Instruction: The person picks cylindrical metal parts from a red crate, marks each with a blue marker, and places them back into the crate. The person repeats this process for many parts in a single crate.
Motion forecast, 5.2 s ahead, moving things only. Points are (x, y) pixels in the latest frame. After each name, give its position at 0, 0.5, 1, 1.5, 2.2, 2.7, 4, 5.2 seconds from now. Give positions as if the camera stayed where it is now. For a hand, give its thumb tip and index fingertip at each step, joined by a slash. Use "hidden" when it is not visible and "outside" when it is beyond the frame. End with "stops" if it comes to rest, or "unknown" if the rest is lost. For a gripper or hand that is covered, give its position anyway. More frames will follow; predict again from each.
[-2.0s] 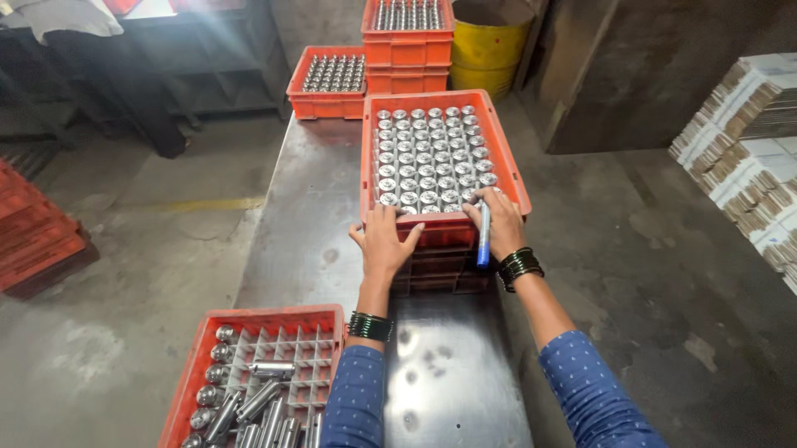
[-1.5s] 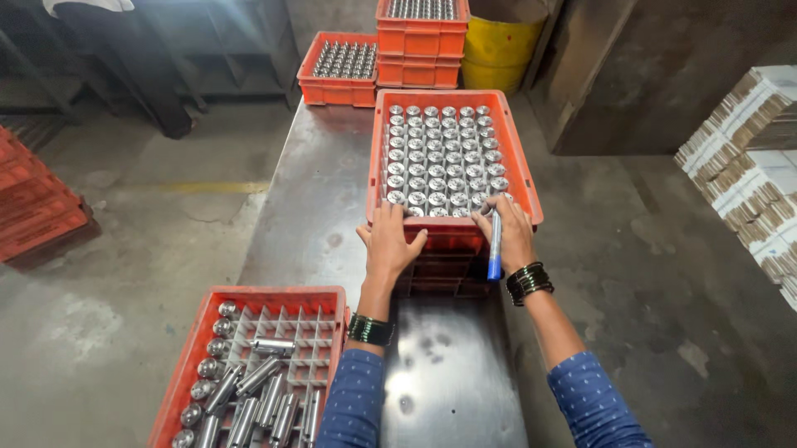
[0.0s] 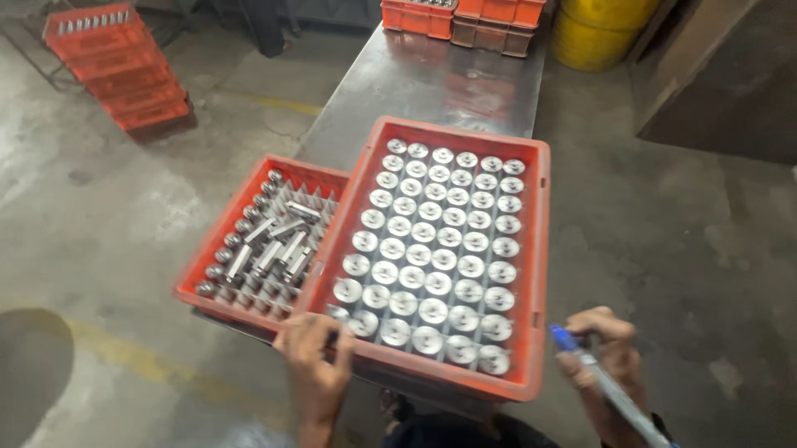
red crate stack of metal parts: (430, 255) (412, 254) (441, 250) (436, 242) (415, 235) (441, 229) stops
blue marker: (610, 388) (683, 333) (609, 176) (519, 136) (503, 127) (506, 129) (518, 204) (532, 160)
steel cylinder part: (336, 314) (336, 314) (336, 314) (336, 314) (336, 314) (336, 314) hidden (483, 285)
left hand: (351, 329)/(342, 331) (324, 312)/(270, 321) (336, 329)/(295, 326) (333, 333)/(296, 328) (482, 405)/(440, 409) (485, 382)/(445, 377) (311, 306)/(288, 285) (452, 290)/(467, 267)
right hand: (561, 350)/(582, 324) (657, 319)/(657, 296) (575, 175)/(578, 169) (494, 147)/(488, 123) (483, 159)/(472, 136) (456, 121)/(450, 123) (501, 227)/(487, 202) (504, 189)/(492, 177)

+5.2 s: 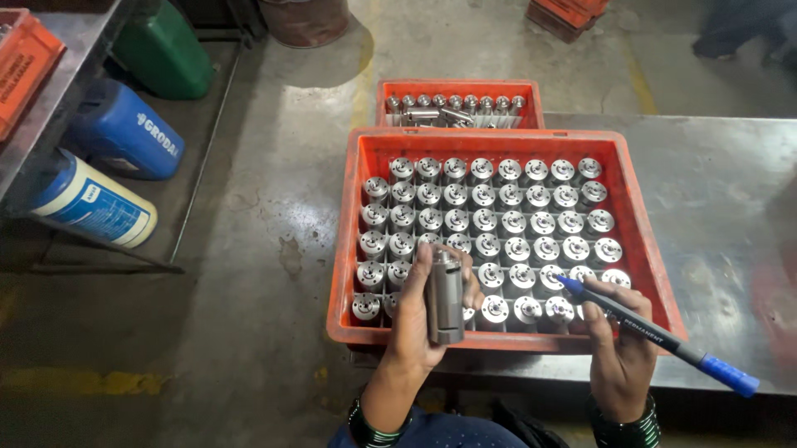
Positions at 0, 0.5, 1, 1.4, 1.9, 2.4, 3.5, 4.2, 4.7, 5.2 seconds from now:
blue marker: (654, 333) (555, 383) (544, 372) (534, 371) (562, 345) (558, 343) (544, 377) (510, 387) (551, 365) (563, 345)
steel cylinder part: (445, 296) (432, 306) (433, 302) (431, 301) (379, 152) hidden (376, 167) stops
steel cylinder part: (401, 167) (401, 167) (401, 167) (401, 167) (401, 167) hidden (433, 293) (428, 303) (396, 270) (389, 153)
left hand: (417, 253)/(453, 269) (423, 267)/(434, 261) (403, 251)/(436, 265) (404, 249)/(432, 259) (387, 163)/(370, 126) (408, 171)/(411, 140) (415, 255)/(438, 254) (410, 258)/(433, 258) (403, 238)/(403, 228) (396, 166)/(393, 135)
right hand: (591, 307)/(600, 288) (491, 342)/(504, 325) (483, 331)/(492, 318) (477, 332)/(488, 317) (508, 312)/(519, 292) (505, 309)/(515, 289) (483, 336)/(495, 314) (465, 346)/(475, 331) (502, 335)/(516, 314) (531, 324)/(541, 304)

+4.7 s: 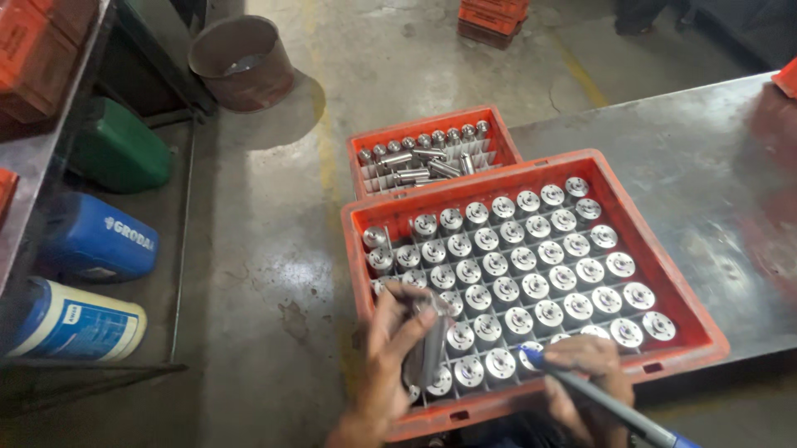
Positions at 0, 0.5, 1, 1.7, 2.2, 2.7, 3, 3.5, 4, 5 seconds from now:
blue marker: (608, 402) (607, 370) (541, 388) (603, 378) (636, 363) (574, 404) (580, 399) (564, 404) (595, 388) (590, 386)
steel cylinder part: (426, 342) (385, 216) (413, 210) (406, 223) (401, 232) stops
steel cylinder part: (425, 224) (425, 224) (425, 224) (435, 275) (446, 325) (464, 370) (466, 362) (460, 358) (427, 226) (426, 226)
steel cylinder part: (451, 218) (451, 218) (451, 218) (451, 218) (451, 218) (451, 218) (451, 218) (451, 218) (451, 218) (412, 301)
left hand: (427, 312)/(422, 298) (394, 230)/(384, 202) (405, 218)/(415, 200) (419, 224)/(427, 192) (411, 291)/(443, 280) (439, 337)/(457, 326) (423, 318)/(460, 314) (422, 322)/(447, 315) (440, 236)/(420, 204) (403, 276)/(427, 253)
right hand: (548, 379)/(557, 356) (568, 353)/(574, 333) (548, 388)/(551, 373) (564, 368)/(572, 355) (592, 355)/(598, 331) (520, 390)/(522, 373) (521, 383)/(524, 368) (511, 383)/(517, 367) (542, 370)/(547, 347) (540, 366)/(552, 358)

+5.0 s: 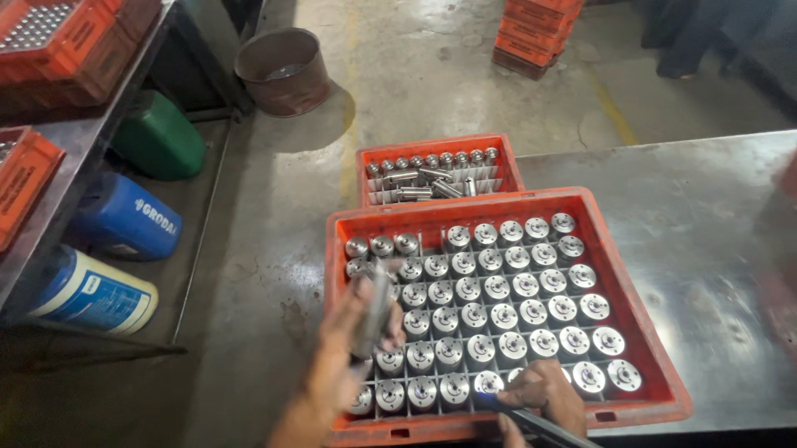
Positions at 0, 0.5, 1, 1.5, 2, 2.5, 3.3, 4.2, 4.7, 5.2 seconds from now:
blue marker: (545, 428) (554, 419) outside outside (574, 431) (567, 425) (555, 425) (552, 425) (566, 420) outside
steel cylinder part: (372, 314) (424, 371) (426, 385) (429, 385) (433, 304) (456, 232) (442, 225) (433, 242) stops
steel cylinder part: (458, 235) (458, 235) (458, 235) (458, 235) (458, 235) (458, 235) (458, 235) (421, 236) (425, 369) (430, 385)
left hand: (363, 288)/(397, 270) (395, 333)/(434, 333) (417, 351)/(420, 337) (402, 345)/(417, 339) (447, 318)/(415, 292) (461, 235)/(460, 217) (448, 236)/(445, 214) (415, 259)/(409, 199) (393, 329)/(424, 327) (415, 350)/(431, 336)
right hand: (501, 400)/(511, 393) (497, 394)/(503, 367) (457, 424)/(471, 406) (458, 419)/(472, 407) (516, 398)/(529, 384) (520, 392)/(529, 371) (508, 393)/(524, 377) (504, 395)/(518, 381) (511, 399)/(519, 375) (468, 416)/(478, 402)

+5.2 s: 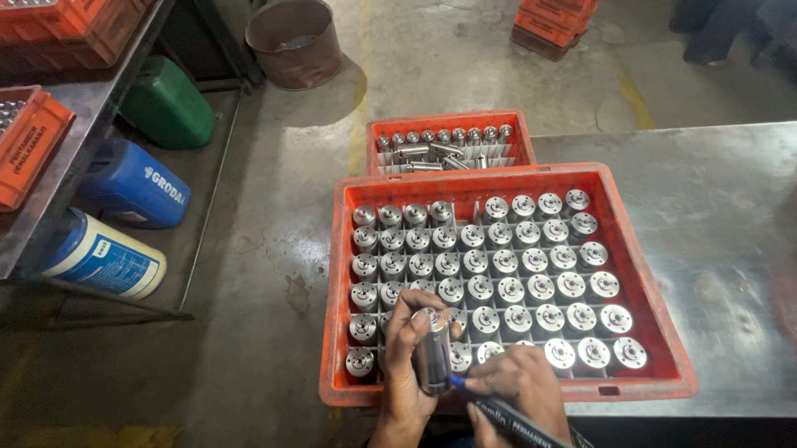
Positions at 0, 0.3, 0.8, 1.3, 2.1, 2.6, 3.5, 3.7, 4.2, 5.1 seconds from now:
blue marker: (517, 423) (531, 421) (535, 419) (600, 401) (582, 399) (577, 401) (606, 398) (607, 390) (603, 391) (551, 407)
steel cylinder part: (432, 352) (429, 352) (429, 344) (476, 197) (484, 185) (478, 194) (469, 209) stops
steel cylinder part: (496, 207) (496, 207) (496, 207) (496, 207) (496, 207) (494, 208) (440, 317) (439, 332) (443, 326) (445, 342)
left hand: (418, 317)/(436, 306) (402, 309)/(432, 306) (407, 300)/(424, 297) (481, 209)/(484, 179) (476, 200)/(496, 187) (495, 224)/(498, 187) (408, 290)/(444, 287) (409, 282)/(453, 282) (437, 307)/(428, 290) (412, 300)/(438, 295)
right hand: (468, 384)/(480, 370) (470, 376)/(480, 364) (482, 395)/(492, 373) (547, 367)/(562, 344) (536, 367)/(555, 352) (534, 366)/(552, 351) (548, 365)/(560, 344) (549, 354)/(565, 335) (546, 353)/(567, 333) (486, 371)/(498, 355)

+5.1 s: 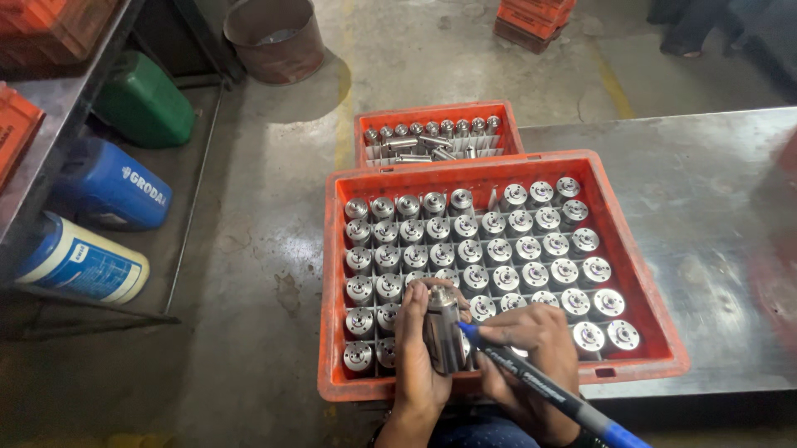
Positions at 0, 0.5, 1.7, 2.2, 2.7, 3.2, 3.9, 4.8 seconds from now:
blue marker: (550, 389) (536, 407) (637, 383) (634, 370) (605, 379) (544, 404) (553, 408) (667, 380)
steel cylinder part: (443, 331) (440, 332) hidden (490, 196) (490, 196) (490, 196) (490, 196) hidden
steel cylinder part: (514, 194) (514, 194) (510, 195) (448, 276) (458, 326) (459, 333) (456, 333) (513, 184)
left hand: (409, 291)/(434, 285) (409, 286)/(431, 286) (503, 201)/(520, 178) (420, 228)/(454, 222) (439, 289)/(453, 286) (448, 297)/(461, 287) (427, 290)/(451, 294) (505, 187)/(515, 169)
right hand: (485, 358)/(497, 342) (483, 377)/(485, 357) (578, 345)/(604, 326) (588, 349)/(608, 333) (540, 358)/(548, 330) (493, 373)/(506, 355) (501, 383)/(507, 361) (608, 339)/(632, 322)

